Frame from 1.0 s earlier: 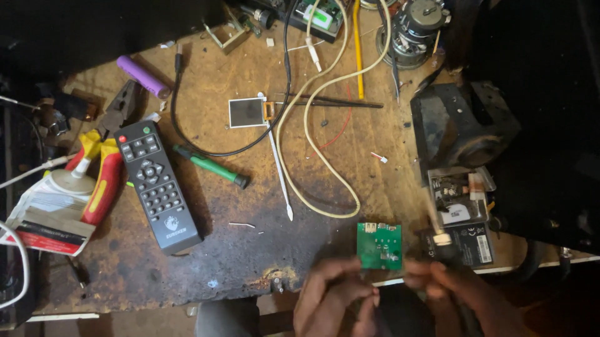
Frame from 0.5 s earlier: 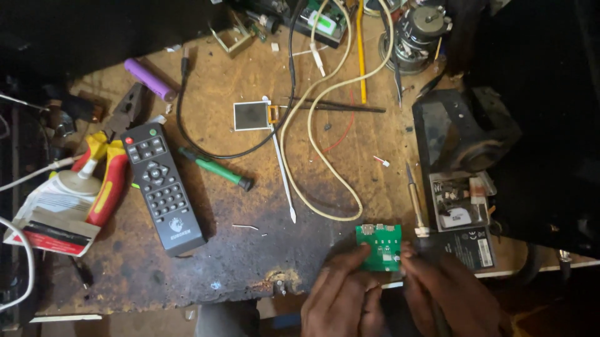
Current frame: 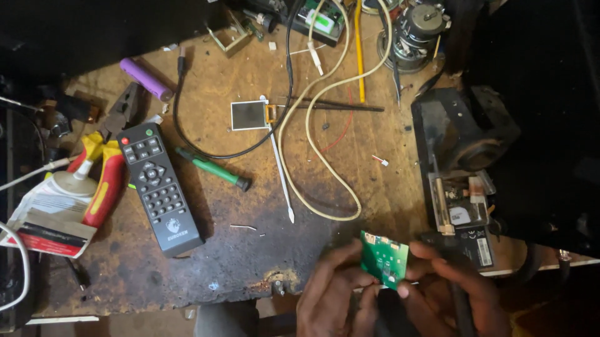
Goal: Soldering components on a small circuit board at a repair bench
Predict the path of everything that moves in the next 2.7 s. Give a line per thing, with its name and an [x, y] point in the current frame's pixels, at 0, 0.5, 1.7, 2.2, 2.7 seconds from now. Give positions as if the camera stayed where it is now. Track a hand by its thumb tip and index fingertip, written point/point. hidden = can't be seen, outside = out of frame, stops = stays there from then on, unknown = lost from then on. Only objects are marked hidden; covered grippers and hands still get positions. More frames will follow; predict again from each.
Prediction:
small green circuit board: [383, 259] [387, 270] stops
soldering iron with black handle: [450, 240] [425, 250] [425, 256] [426, 258] [429, 258]
right hand: [408, 299]/[436, 265] [407, 310]/[416, 281] [410, 317]/[414, 289] [401, 304]/[411, 288] [429, 286]/[397, 265]

